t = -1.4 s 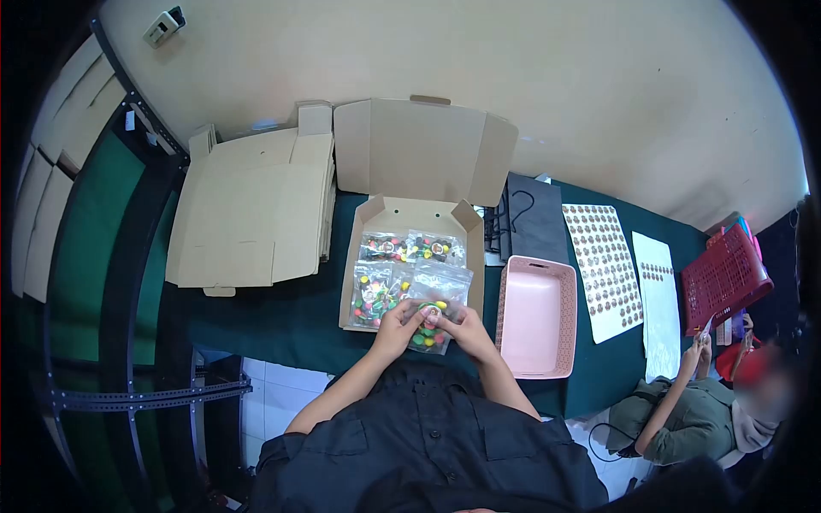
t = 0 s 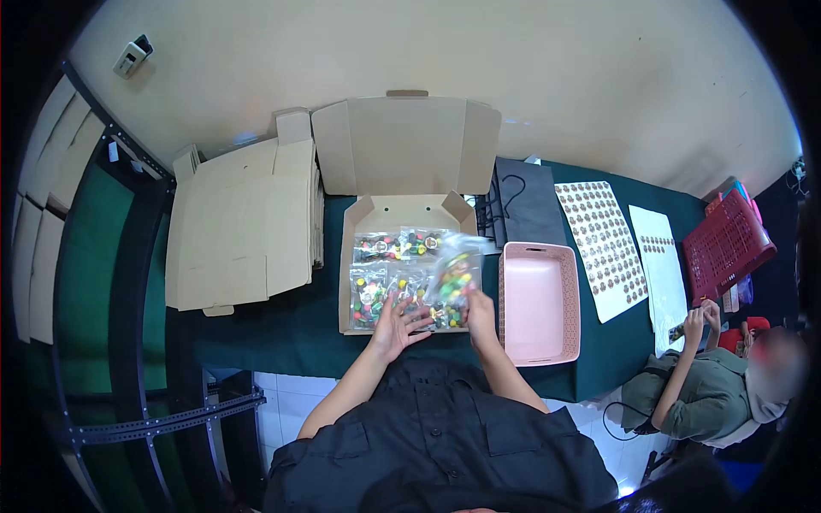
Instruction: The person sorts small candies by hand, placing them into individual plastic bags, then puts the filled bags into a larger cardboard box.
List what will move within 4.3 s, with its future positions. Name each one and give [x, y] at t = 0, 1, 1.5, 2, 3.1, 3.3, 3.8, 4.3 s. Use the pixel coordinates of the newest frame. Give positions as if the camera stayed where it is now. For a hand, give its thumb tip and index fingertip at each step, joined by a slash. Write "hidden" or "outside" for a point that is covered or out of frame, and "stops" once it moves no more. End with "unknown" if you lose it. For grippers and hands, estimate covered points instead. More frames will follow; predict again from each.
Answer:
clear bag of colorful candies: [455, 273] [407, 309] [420, 315] [427, 316] [418, 300] [419, 301] [427, 302] [426, 301]
left hand: [391, 293]/[419, 297] [403, 302]/[407, 296] [405, 302]/[415, 299] [430, 328]/[424, 300] [387, 315]/[379, 280] [389, 315]/[377, 288] [381, 322]/[374, 290] [381, 322]/[374, 291]
right hand: [469, 290]/[458, 302] [426, 316]/[427, 331] [423, 309]/[420, 307] [435, 302]/[429, 301] [451, 303]/[440, 303] [449, 304]/[439, 305] [444, 301]/[440, 301] [440, 302]/[441, 301]

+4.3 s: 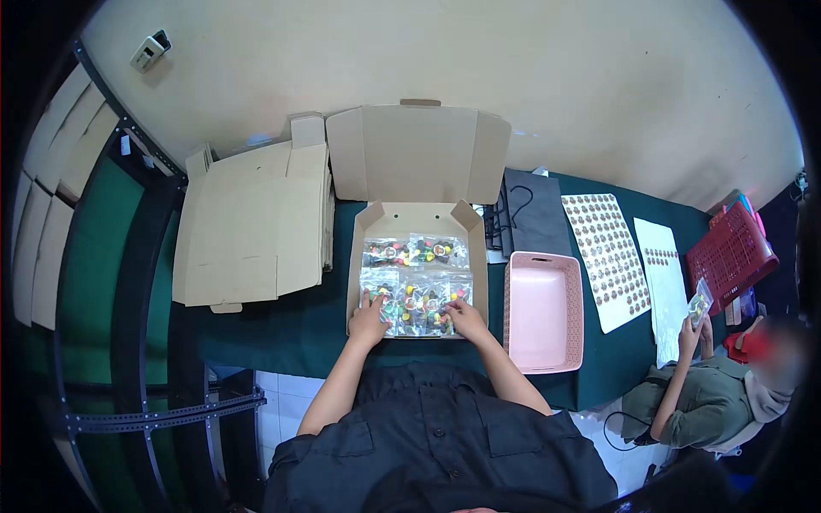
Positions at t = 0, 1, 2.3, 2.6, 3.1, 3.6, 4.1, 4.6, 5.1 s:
clear bag of colorful candies: [434, 307] [462, 297] stops
clear bag of mostly pink and yellow candies: [699, 305] [699, 305] [451, 314] [440, 314] [433, 313] [433, 312] [442, 311] [432, 308] [439, 308]
left hand: [388, 326]/[382, 296] [392, 324]/[386, 286] [438, 310]/[434, 292] [430, 309]/[427, 292] [420, 305]/[421, 293] [418, 304]/[419, 292] [441, 327]/[428, 292] [417, 302]/[417, 289] [443, 325]/[429, 289]
right hand: [447, 308]/[448, 307] [497, 295]/[492, 289] [460, 301]/[451, 294] [444, 308]/[438, 300] [446, 306]/[436, 302] [438, 306]/[434, 303] [443, 307]/[438, 301] [445, 304]/[434, 304] [451, 303]/[441, 301]

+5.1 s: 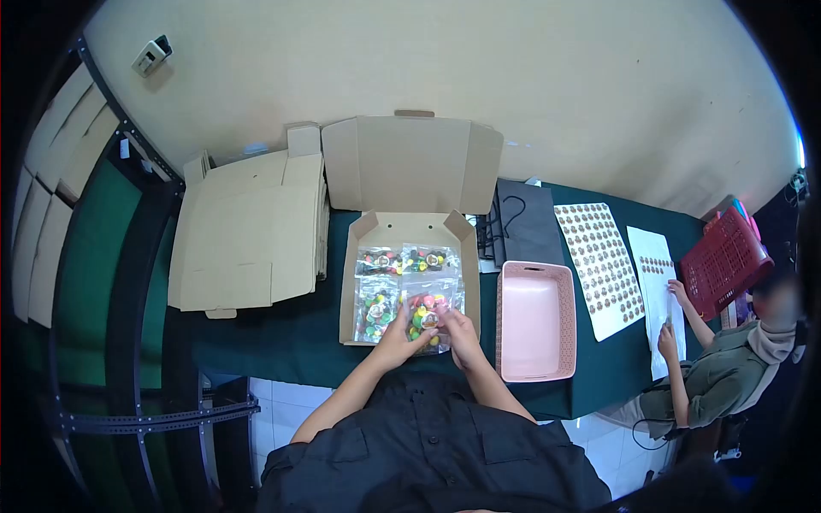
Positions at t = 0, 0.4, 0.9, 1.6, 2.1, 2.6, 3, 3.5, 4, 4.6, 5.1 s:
clear bag of mostly pink and yellow candies: [430, 315] [427, 319] [425, 319] [426, 320] [429, 321] [425, 321] [436, 329] [438, 340] [442, 321] [443, 326] [455, 303]
left hand: [434, 333]/[421, 298] [426, 324]/[418, 300] [432, 334]/[415, 302] [428, 326]/[415, 302] [435, 341]/[420, 308] [429, 326]/[420, 305] [438, 342]/[431, 320] [412, 317]/[422, 314] [432, 332]/[430, 307] [429, 328]/[426, 325] [423, 323]/[423, 299]
right hand: [442, 311]/[432, 310] [436, 315]/[429, 310] [436, 315]/[427, 313] [441, 311]/[428, 309] [439, 316]/[430, 314] [433, 318]/[425, 313] [447, 312]/[446, 300] [453, 318]/[445, 315] [430, 322]/[441, 297] [450, 313]/[450, 310] [469, 301]/[457, 299]

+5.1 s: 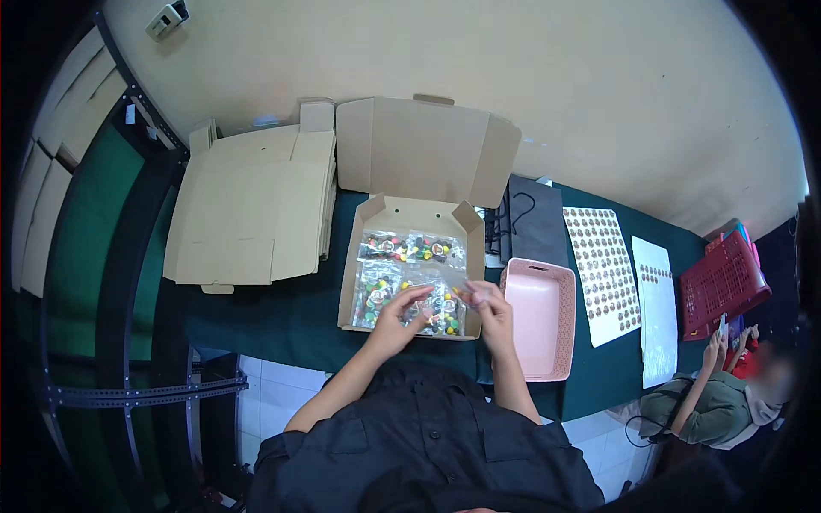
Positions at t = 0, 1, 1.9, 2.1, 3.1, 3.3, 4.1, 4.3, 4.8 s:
clear bag of mostly pink and yellow candies: [463, 296] [439, 306] [442, 312] [441, 311] [438, 312] [445, 319] [458, 304] [442, 312] [435, 322]
left hand: [429, 314]/[430, 289] [432, 314]/[430, 294] [440, 327]/[438, 304] [438, 326]/[434, 302] [439, 327]/[432, 298] [443, 340]/[436, 304] [413, 302]/[412, 278] [437, 320]/[432, 289] [419, 305]/[430, 303]
right hand: [478, 296]/[465, 292] [471, 292]/[454, 289] [449, 309]/[442, 301] [451, 306]/[444, 299] [448, 311]/[442, 303] [459, 303]/[456, 297] [471, 296]/[459, 287] [454, 306]/[445, 289] [453, 301]/[443, 303]

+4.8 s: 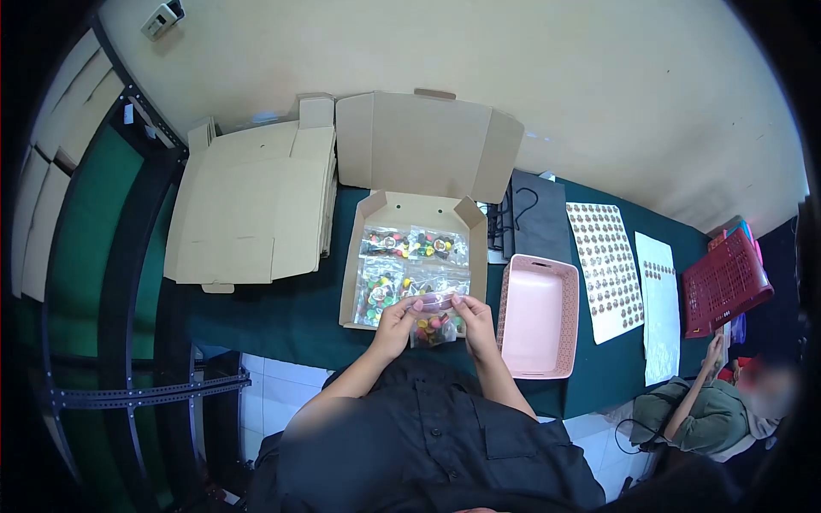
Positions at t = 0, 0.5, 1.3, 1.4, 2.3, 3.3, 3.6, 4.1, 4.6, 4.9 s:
clear bag of mostly pink and yellow candies: [437, 321] [445, 313] [436, 312] [438, 315] [421, 310] [421, 297] [420, 296] stops
clear bag of mostly green and dark candies: hidden hidden hidden hidden [532, 340] [532, 340] [532, 340] [530, 341] [542, 330] [536, 303]
left hand: [420, 303]/[432, 302] [434, 318]/[433, 293] [425, 311]/[422, 293] [430, 314]/[427, 296] [419, 310]/[423, 310] [391, 320]/[387, 307] [390, 320]/[386, 306] [405, 316]/[402, 300] [438, 325]/[432, 312] [433, 320]/[432, 309]
right hand: [455, 299]/[445, 301] [478, 291]/[462, 284] [444, 302]/[435, 305] [444, 302]/[435, 308] [434, 324]/[437, 341] [423, 317]/[432, 323] [432, 319]/[442, 311] [533, 331]/[548, 326] [545, 324]/[552, 324] [553, 308]/[546, 301]

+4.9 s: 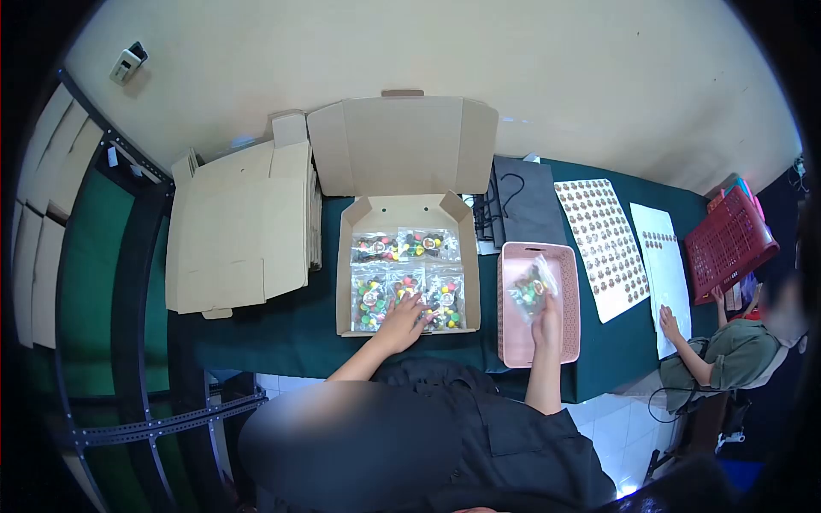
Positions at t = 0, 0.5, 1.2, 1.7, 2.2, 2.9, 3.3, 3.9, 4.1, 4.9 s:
clear bag of mostly green and dark candies: [532, 290] [433, 301] [428, 310] [434, 308] [429, 304] [432, 307] [436, 309] [432, 319] [430, 328] [433, 328]
left hand: [428, 320]/[427, 308] [428, 308]/[427, 295] [416, 304]/[418, 296] [435, 326]/[421, 295] [419, 305]/[415, 288] [429, 311]/[418, 287] [434, 321]/[420, 292] [415, 304]/[422, 305] [409, 302]/[418, 299] [415, 304]/[427, 298]
right hand: [550, 292]/[542, 286] [439, 300]/[438, 292] [440, 303]/[431, 300] [437, 306]/[433, 302] [439, 302]/[433, 299] [439, 304]/[434, 299] [444, 298]/[438, 295] [448, 303]/[438, 303] [454, 301]/[438, 304] [435, 304]/[433, 301]

